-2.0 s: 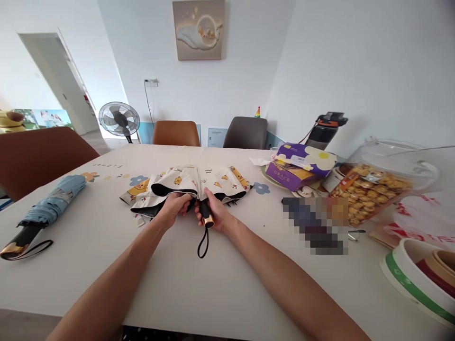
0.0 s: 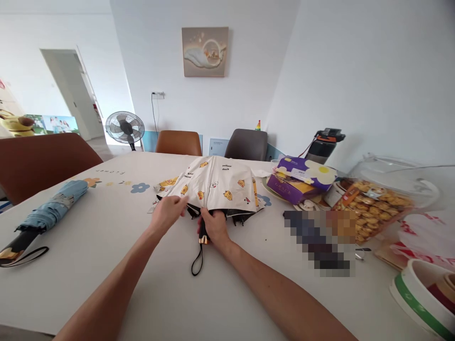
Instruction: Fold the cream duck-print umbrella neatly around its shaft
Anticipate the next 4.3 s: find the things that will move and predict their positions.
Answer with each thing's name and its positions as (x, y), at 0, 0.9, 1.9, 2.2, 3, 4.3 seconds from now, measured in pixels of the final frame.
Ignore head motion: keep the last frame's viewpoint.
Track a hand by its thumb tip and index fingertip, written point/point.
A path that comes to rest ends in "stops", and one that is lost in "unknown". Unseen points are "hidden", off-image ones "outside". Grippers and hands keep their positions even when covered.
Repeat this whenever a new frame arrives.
cream duck-print umbrella: (210, 190) (198, 193) (195, 199) (184, 202) (182, 206) (179, 200)
left hand: (189, 200)/(185, 212) (195, 194)/(206, 179) (182, 212)/(202, 198) (181, 214)/(196, 202) (181, 217)/(196, 206) (172, 204)/(179, 188)

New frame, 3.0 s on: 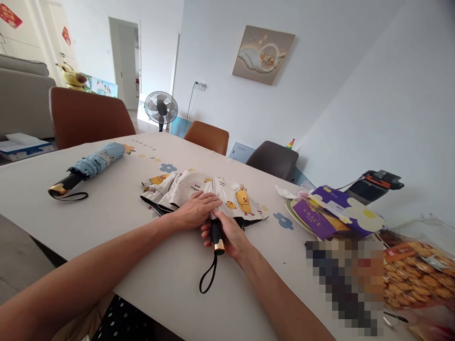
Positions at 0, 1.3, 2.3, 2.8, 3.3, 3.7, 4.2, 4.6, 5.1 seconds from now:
cream duck-print umbrella: (210, 199) (213, 193) (224, 199) (219, 199) (219, 200) (228, 182) (232, 193) (211, 210) (218, 215)
left hand: (206, 209)/(222, 203) (204, 195)/(215, 181) (218, 208)/(233, 205) (213, 206)/(224, 205) (211, 201)/(220, 193) (185, 175)/(180, 167) (224, 231)/(221, 246) (213, 243)/(217, 249) (211, 236)/(231, 222)
right hand: (214, 209)/(207, 220) (216, 209)/(217, 224) (217, 216)/(217, 218) (214, 217)/(214, 220) (222, 208)/(224, 215) (240, 198)/(244, 215) (246, 211)/(252, 237) (211, 228)/(213, 241) (216, 227)/(215, 237)

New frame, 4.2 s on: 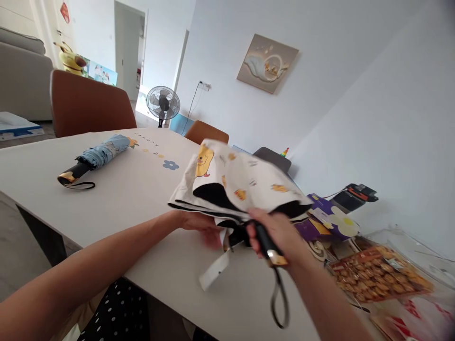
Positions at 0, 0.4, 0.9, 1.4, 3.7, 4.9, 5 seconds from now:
cream duck-print umbrella: (238, 194) (215, 208) (220, 213) (225, 215) stops
left hand: (228, 228)/(224, 241) (221, 237)/(222, 243) (213, 232)/(232, 220) (209, 218)/(230, 213) (199, 179)/(205, 178) (190, 195)/(196, 190) (203, 195)/(207, 191)
right hand: (250, 211)/(254, 234) (214, 224)/(216, 237) (219, 224)/(217, 233) (223, 222)/(223, 232) (214, 231)/(214, 233) (222, 220)/(220, 234) (222, 220)/(220, 235)

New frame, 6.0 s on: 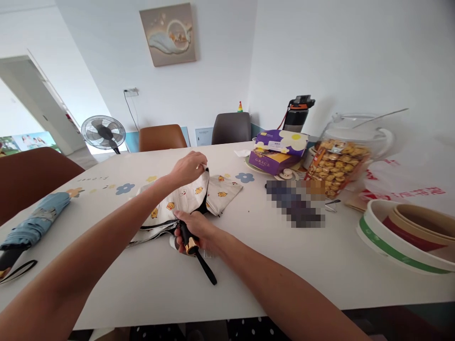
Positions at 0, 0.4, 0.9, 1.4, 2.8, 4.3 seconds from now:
cream duck-print umbrella: (185, 205) (180, 204) (175, 205) (172, 204) (181, 200) (188, 197)
left hand: (199, 166)/(206, 169) (142, 176)/(144, 175) (132, 199)/(132, 197) (125, 204)/(125, 206) (146, 191)/(147, 193) (220, 177)/(220, 179)
right hand: (176, 211)/(177, 228) (172, 215)/(176, 223) (182, 201)/(177, 217) (176, 211)/(179, 219) (180, 218)/(187, 220) unknown

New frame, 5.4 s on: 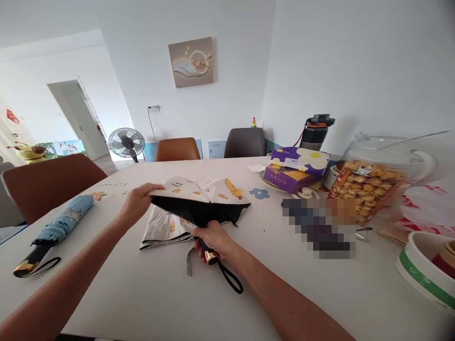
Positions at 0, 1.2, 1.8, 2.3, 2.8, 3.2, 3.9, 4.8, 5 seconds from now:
left hand: (155, 197)/(168, 193) (168, 199)/(185, 198) (213, 217)/(224, 216) (201, 220)/(216, 217) unknown

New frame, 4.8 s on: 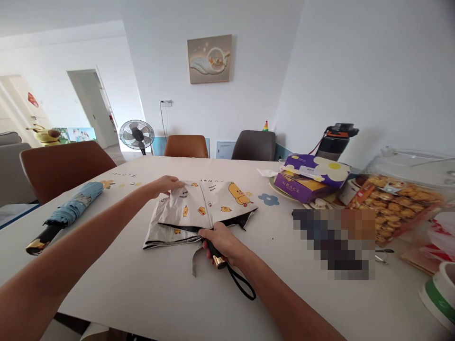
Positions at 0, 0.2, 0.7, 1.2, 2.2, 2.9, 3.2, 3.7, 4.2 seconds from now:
cream duck-print umbrella: (203, 214) (201, 212) (198, 216) (199, 216) (197, 216) (195, 219) (196, 218) (188, 217) (187, 221)
left hand: (187, 183)/(183, 187) (179, 180)/(173, 183) (167, 201)/(173, 197) (197, 210)/(202, 213) (193, 208)/(197, 213) (227, 215)/(228, 205) (224, 204)/(233, 203) (157, 176)/(168, 174) (146, 219)/(153, 224)
right hand: (200, 232)/(206, 233) (199, 234)/(203, 234) (197, 239)/(201, 239) (199, 230)/(202, 235) (193, 223)/(190, 237) (185, 241)/(186, 241) (186, 242)/(191, 243) (186, 246)/(188, 250) (185, 243)/(191, 244)

